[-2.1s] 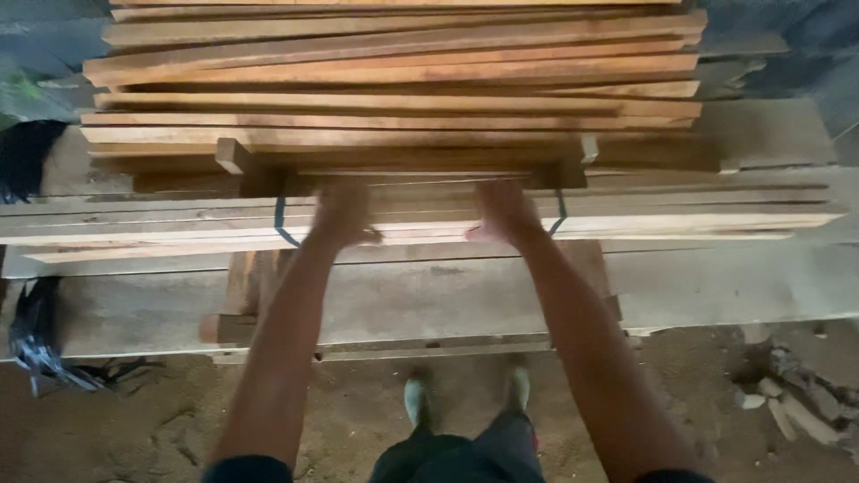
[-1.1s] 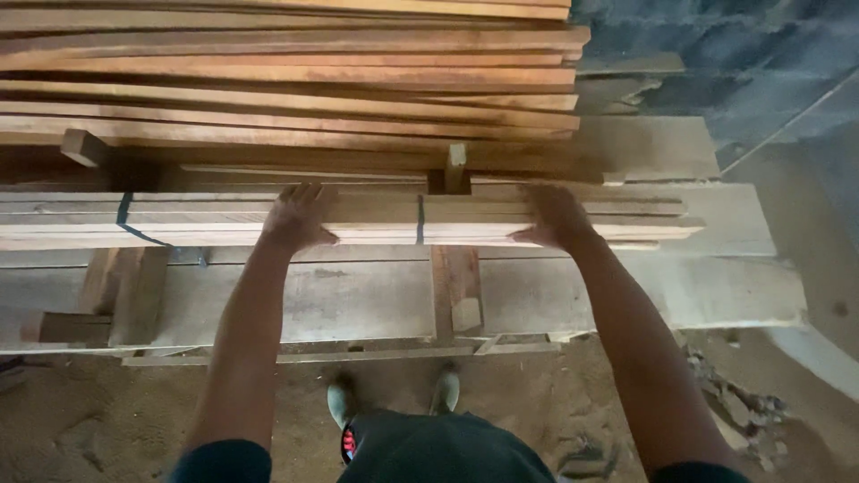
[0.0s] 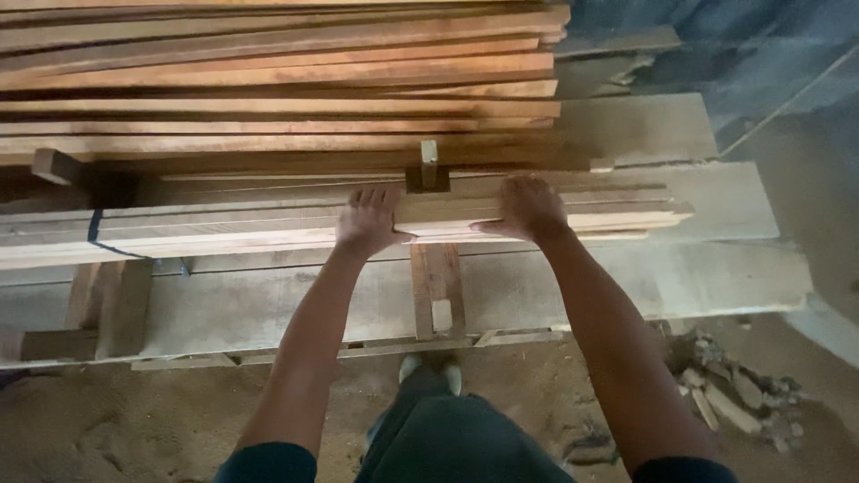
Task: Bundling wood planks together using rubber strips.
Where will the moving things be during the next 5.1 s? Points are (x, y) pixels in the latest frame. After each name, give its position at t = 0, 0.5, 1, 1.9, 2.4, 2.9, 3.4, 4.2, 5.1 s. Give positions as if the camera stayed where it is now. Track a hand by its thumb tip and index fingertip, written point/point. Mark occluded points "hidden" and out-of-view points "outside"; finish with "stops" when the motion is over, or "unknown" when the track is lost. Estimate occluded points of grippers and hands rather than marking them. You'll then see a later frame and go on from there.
left hand: (412, 238)/(394, 195) (411, 238)/(395, 195) (430, 234)/(421, 190) (434, 236)/(427, 196) (436, 228)/(428, 186) (437, 228)/(431, 184) (407, 239)/(418, 187) (287, 244)/(270, 202) (230, 247)/(228, 201)
right hand: (478, 230)/(511, 195) (479, 234)/(512, 198) (474, 232)/(502, 194) (557, 233)/(564, 194) (550, 223)/(568, 187) (535, 225)/(549, 182) (445, 240)/(458, 197) (449, 236)/(465, 200) (322, 250)/(305, 198)

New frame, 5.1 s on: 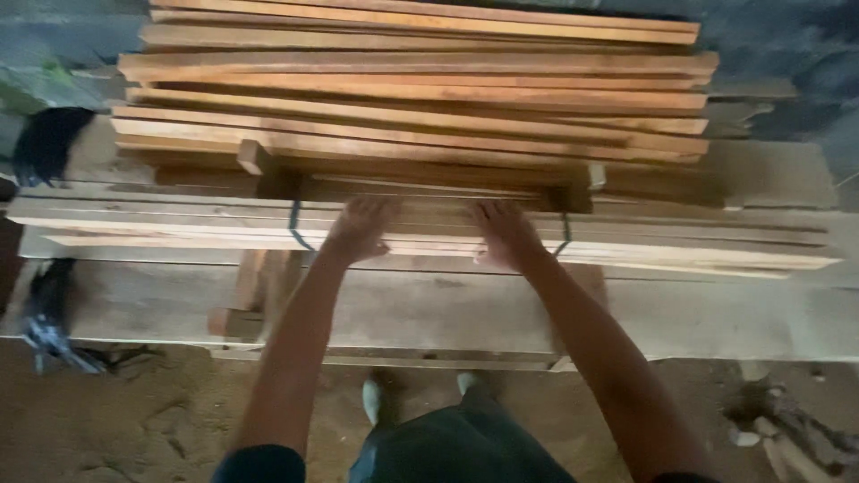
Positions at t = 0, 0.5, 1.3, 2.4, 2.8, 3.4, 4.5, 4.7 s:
bundle of pale wood planks tied with black rubber strips: (429, 227) (432, 232) (426, 231) (435, 240) (399, 241) (397, 244) (365, 236) (399, 234)
left hand: (390, 250)/(396, 207) (350, 253)/(353, 212) (353, 252)/(352, 211) (254, 251)/(248, 207) (180, 253)/(164, 218) (195, 253)/(173, 207) (14, 212)/(40, 188) (49, 211)/(69, 196)
right hand: (477, 259)/(469, 210) (475, 256)/(477, 216) (464, 260)/(470, 213) (347, 257)/(371, 219) (289, 255)/(308, 214) (283, 260)/(310, 219) (188, 247)/(225, 210) (200, 236)/(221, 209)

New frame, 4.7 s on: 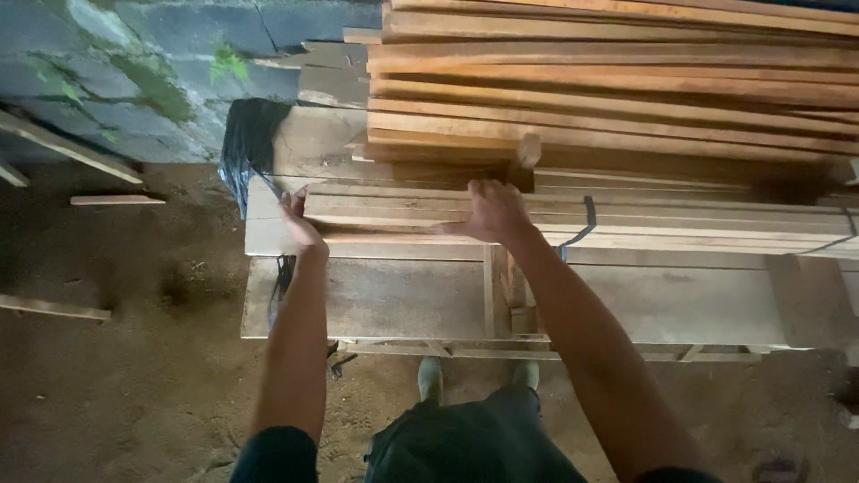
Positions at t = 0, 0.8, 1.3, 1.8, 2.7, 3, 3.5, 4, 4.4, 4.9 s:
bundle of pale wood planks tied with black rubber strips: (711, 223) (714, 228) (714, 226) (715, 223) (710, 229) (696, 226) (699, 229) (695, 226) (667, 239) (665, 227)
left hand: (280, 200)/(286, 185) (304, 186)/(312, 180) (417, 238)/(402, 189) (431, 236)/(416, 184) (501, 238)/(496, 188) (595, 246)/(582, 194) (613, 251)/(582, 211) (586, 243)/(594, 205) (604, 242)/(577, 197) (601, 245)/(587, 198)
right hand: (457, 225)/(474, 198) (447, 234)/(476, 197) (475, 242)/(489, 196) (477, 236)/(490, 196) (628, 248)/(647, 207) (621, 242)/(641, 202) (620, 251)/(640, 206) (618, 246)/(634, 200) (657, 249)/(657, 210) (735, 250)/(747, 210)

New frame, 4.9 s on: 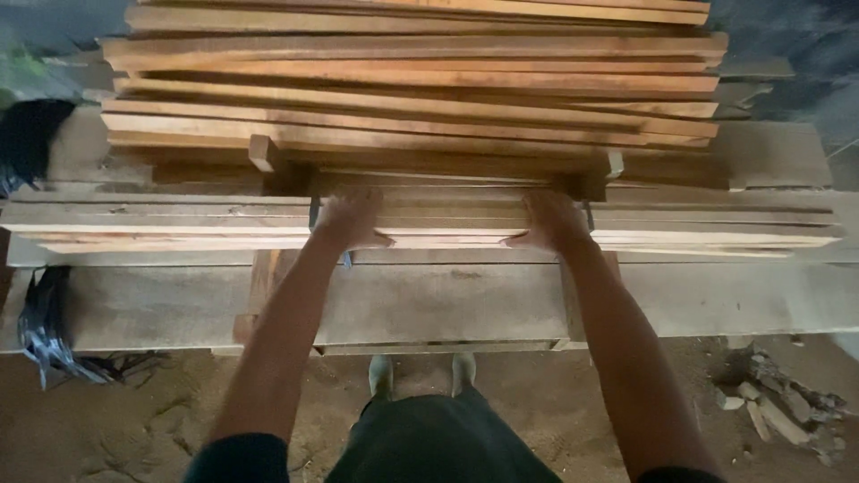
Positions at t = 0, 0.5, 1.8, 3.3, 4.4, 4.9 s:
left hand: (390, 241)/(378, 192) (393, 246)/(375, 206) (375, 224)/(368, 193) (430, 195)/(427, 197) (375, 252)/(394, 204) (372, 249)/(392, 202)
right hand: (507, 245)/(526, 204) (507, 253)/(530, 212) (509, 238)/(520, 197) (473, 208)/(484, 204) (515, 254)/(518, 207) (516, 251)/(517, 207)

